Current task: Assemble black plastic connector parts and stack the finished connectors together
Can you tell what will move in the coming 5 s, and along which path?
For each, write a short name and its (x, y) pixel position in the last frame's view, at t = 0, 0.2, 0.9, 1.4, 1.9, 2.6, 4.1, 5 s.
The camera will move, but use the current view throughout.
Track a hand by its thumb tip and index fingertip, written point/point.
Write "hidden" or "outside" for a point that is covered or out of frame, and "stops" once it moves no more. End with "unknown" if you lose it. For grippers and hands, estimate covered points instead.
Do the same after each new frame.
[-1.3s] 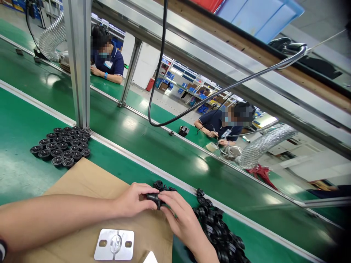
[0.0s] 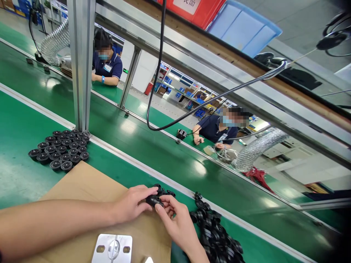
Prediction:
black connector housing: hidden hidden hidden hidden (197, 192) (160, 232) (157, 241) (154, 220)
left hand: (149, 206)/(159, 189) (147, 206)/(157, 186) (145, 206)/(154, 184) (147, 210)/(155, 183) (134, 196)/(143, 182) (94, 167)/(101, 165) (145, 235)/(141, 213) (146, 224)/(149, 209)
right hand: (157, 205)/(157, 203) (154, 204)/(157, 204) (184, 188)/(185, 188) (193, 190)/(195, 192) (197, 189)/(193, 189) (165, 233)/(158, 220) (147, 251)/(149, 237) (155, 229)/(153, 215)

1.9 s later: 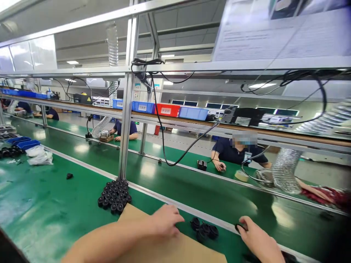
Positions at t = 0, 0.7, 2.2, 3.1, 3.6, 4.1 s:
black connector housing: (241, 228) outside outside (202, 252) (200, 253) (199, 253)
left hand: (177, 236)/(180, 220) (138, 208)/(142, 206) outside/(189, 253) (196, 258)/(195, 247) (197, 261)/(200, 252) (196, 262)/(198, 251)
right hand: (240, 224)/(236, 225) outside outside (205, 261)/(199, 247) outside/(198, 247) outside/(198, 247)

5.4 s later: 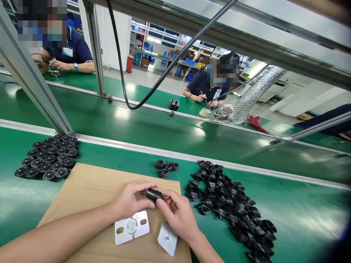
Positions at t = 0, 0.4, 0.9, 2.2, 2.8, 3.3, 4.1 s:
round black connector cap: (150, 194) (154, 191) (170, 180) hidden hidden hidden hidden
black connector housing: (158, 197) (160, 195) (177, 182) hidden hidden hidden hidden
round black connector cap: hidden hidden hidden hidden (145, 191) (151, 194) (150, 186)
black connector housing: hidden hidden hidden (193, 189) (172, 195) (168, 192) (185, 197)
left hand: (156, 206)/(158, 185) (151, 194)/(154, 179) (149, 192)/(153, 177) unknown
right hand: (159, 200)/(159, 199) (161, 200)/(160, 193) (178, 185)/(178, 180) (192, 189)/(200, 197) (171, 203)/(171, 194) (169, 196)/(165, 184) (184, 185)/(178, 189)

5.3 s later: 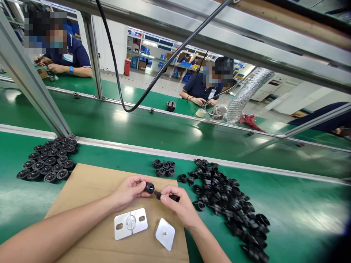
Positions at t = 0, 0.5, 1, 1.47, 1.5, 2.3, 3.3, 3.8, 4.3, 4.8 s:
black connector housing: (174, 198) (173, 198) (173, 197) (173, 197) (173, 197) (173, 196) (160, 186) (161, 189) (159, 192) (155, 194)
small black connector insert: (157, 194) (157, 194) (157, 193) (157, 192) (157, 192) (149, 187) (148, 186) (149, 188) hidden hidden
left hand: (148, 183)/(151, 182) (149, 186)/(152, 184) (149, 185)/(152, 184) (149, 185)/(151, 184) (149, 185)/(151, 184) (147, 182)/(151, 183) (149, 188)/(153, 180) (152, 195)/(154, 180) (153, 200)/(155, 187) (154, 201)/(156, 188)
right hand: (161, 195)/(162, 199) (159, 195)/(160, 199) (160, 193)/(161, 198) (161, 193)/(162, 198) (161, 193)/(162, 198) (161, 187)/(160, 186) (160, 196)/(159, 179) (157, 195)/(157, 182) (158, 197)/(158, 187) (160, 198)/(154, 189)

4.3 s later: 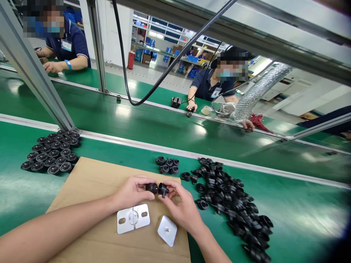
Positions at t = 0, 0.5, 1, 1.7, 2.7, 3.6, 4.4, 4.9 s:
round black connector cap: (152, 188) (151, 189) (149, 190) (149, 192) (150, 190) (151, 189) (136, 163) (142, 159)
black connector housing: (163, 190) (159, 192) (157, 192) (157, 195) (158, 193) (160, 192) (143, 163) (142, 158)
left hand: (157, 197)/(158, 184) (157, 198)/(160, 186) (159, 200)/(159, 188) (157, 202)/(159, 194) (157, 199)/(158, 188) (158, 199)/(160, 186) (140, 169)/(143, 161) (134, 161)/(135, 144)
right hand: (161, 194)/(161, 184) (163, 196)/(158, 186) (163, 196)/(156, 188) (165, 197)/(157, 192) (165, 196)/(155, 189) (170, 192)/(162, 191) (184, 179)/(182, 175) (182, 176)/(184, 168)

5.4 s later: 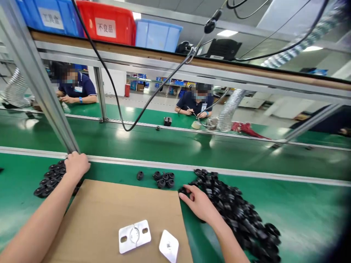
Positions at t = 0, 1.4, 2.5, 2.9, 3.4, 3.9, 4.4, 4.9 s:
round black connector cap: hidden (148, 203) (150, 203) (150, 205) (150, 203) (151, 205) (150, 202) (151, 185)
black connector housing: (185, 191) (166, 200) (157, 204) (157, 206) (158, 205) (158, 207) (157, 203) (156, 189)
left hand: (87, 162)/(82, 159) (152, 213)/(151, 202) (155, 211)/(158, 199) (156, 213)/(158, 201) (156, 212)/(159, 200) (156, 216)/(158, 195) (154, 209)/(157, 194) (145, 192)/(145, 174)
right hand: (182, 193)/(182, 187) (167, 201)/(164, 195) (160, 210)/(155, 202) (160, 211)/(155, 205) (161, 212)/(157, 204) (159, 212)/(159, 211) (156, 206)/(155, 203) (155, 194)/(155, 187)

